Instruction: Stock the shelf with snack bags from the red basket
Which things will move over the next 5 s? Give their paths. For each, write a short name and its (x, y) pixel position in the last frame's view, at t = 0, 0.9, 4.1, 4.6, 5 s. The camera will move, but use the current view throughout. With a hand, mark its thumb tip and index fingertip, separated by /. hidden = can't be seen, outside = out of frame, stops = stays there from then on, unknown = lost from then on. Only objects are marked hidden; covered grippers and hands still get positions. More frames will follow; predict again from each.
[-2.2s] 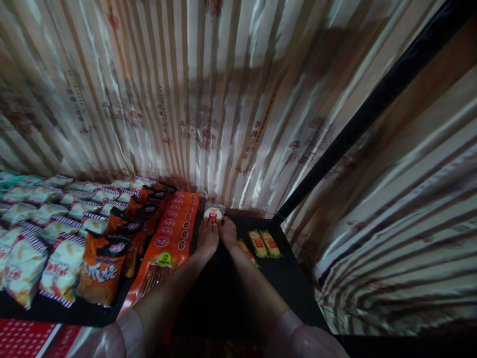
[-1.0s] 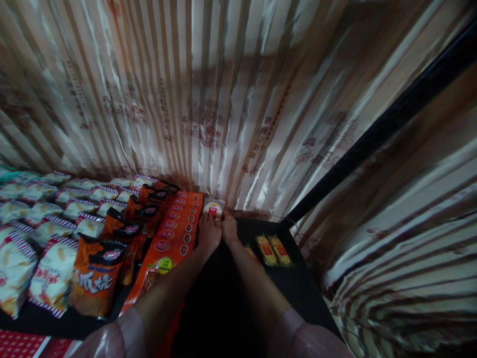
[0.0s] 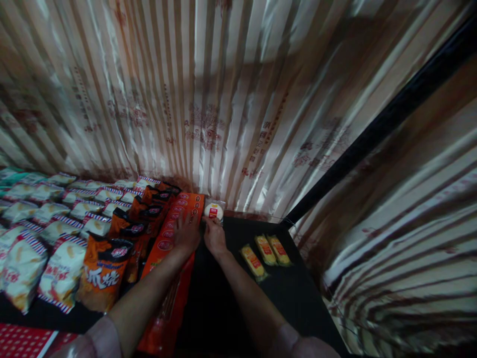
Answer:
left hand: (196, 226)/(196, 214) (198, 228)/(198, 216) outside/(160, 354) outside outside

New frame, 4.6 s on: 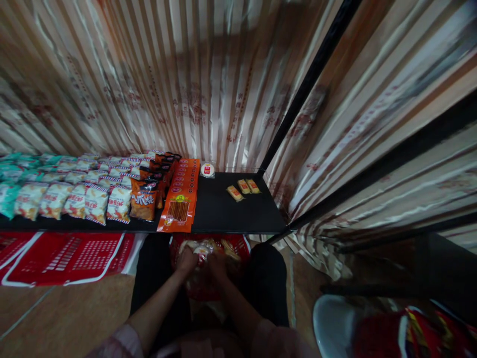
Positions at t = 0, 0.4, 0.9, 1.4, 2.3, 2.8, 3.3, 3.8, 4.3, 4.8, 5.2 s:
round white rice cracker packet with red label: (202, 255) (206, 259) (214, 251) (215, 235) (213, 213) (212, 207) (212, 198) (211, 193) (210, 185) (209, 181) (208, 176)
left hand: (194, 256)/(192, 252) (198, 256)/(197, 252) (206, 245)/(208, 243) (206, 230)/(205, 225) (208, 216)/(204, 209) (211, 210)/(209, 206) (211, 205)/(207, 197) (210, 200)/(208, 194) (210, 198)/(209, 188) (210, 192)/(208, 185) (211, 188)/(208, 181)

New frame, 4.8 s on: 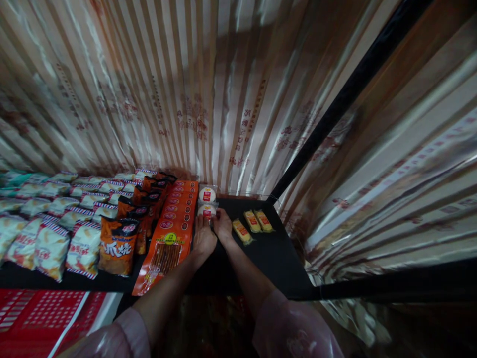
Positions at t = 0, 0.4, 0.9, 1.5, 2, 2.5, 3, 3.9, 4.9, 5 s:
round white rice cracker packet with red label: (207, 214) (206, 207) (207, 203) (207, 200) (207, 199) (207, 197) (207, 197) (205, 200) stops
left hand: (208, 230)/(206, 218) (209, 223)/(206, 212) (207, 221)/(205, 208) (208, 217)/(206, 206) (209, 217)/(207, 205) (209, 211)/(209, 204) (209, 210)/(209, 203) (213, 219)/(214, 214) (209, 289)/(214, 275) (207, 302)/(211, 284)
right hand: (214, 215)/(215, 210) (213, 211)/(214, 204) (213, 206)/(215, 199) (213, 203)/(216, 196) (213, 203)/(216, 197) (213, 203)/(216, 197) (213, 202)/(216, 197) (217, 213)/(215, 209) (214, 272)/(207, 265) (213, 284)/(205, 276)

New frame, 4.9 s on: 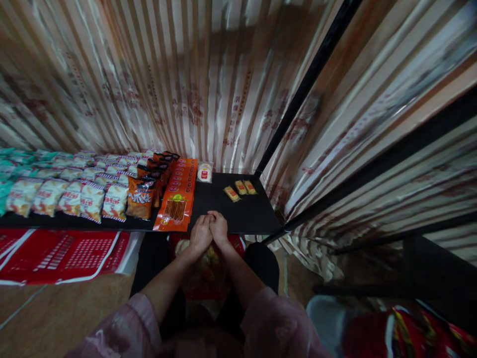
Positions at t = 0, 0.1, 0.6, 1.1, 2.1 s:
left hand: (209, 225)/(212, 218) (208, 232)/(211, 224) (195, 257)/(199, 251) (187, 256)/(188, 252) (188, 259)/(191, 253)
right hand: (213, 217)/(208, 214) (212, 223)/(206, 219) (199, 250)/(193, 248) (196, 251)/(192, 247) unknown

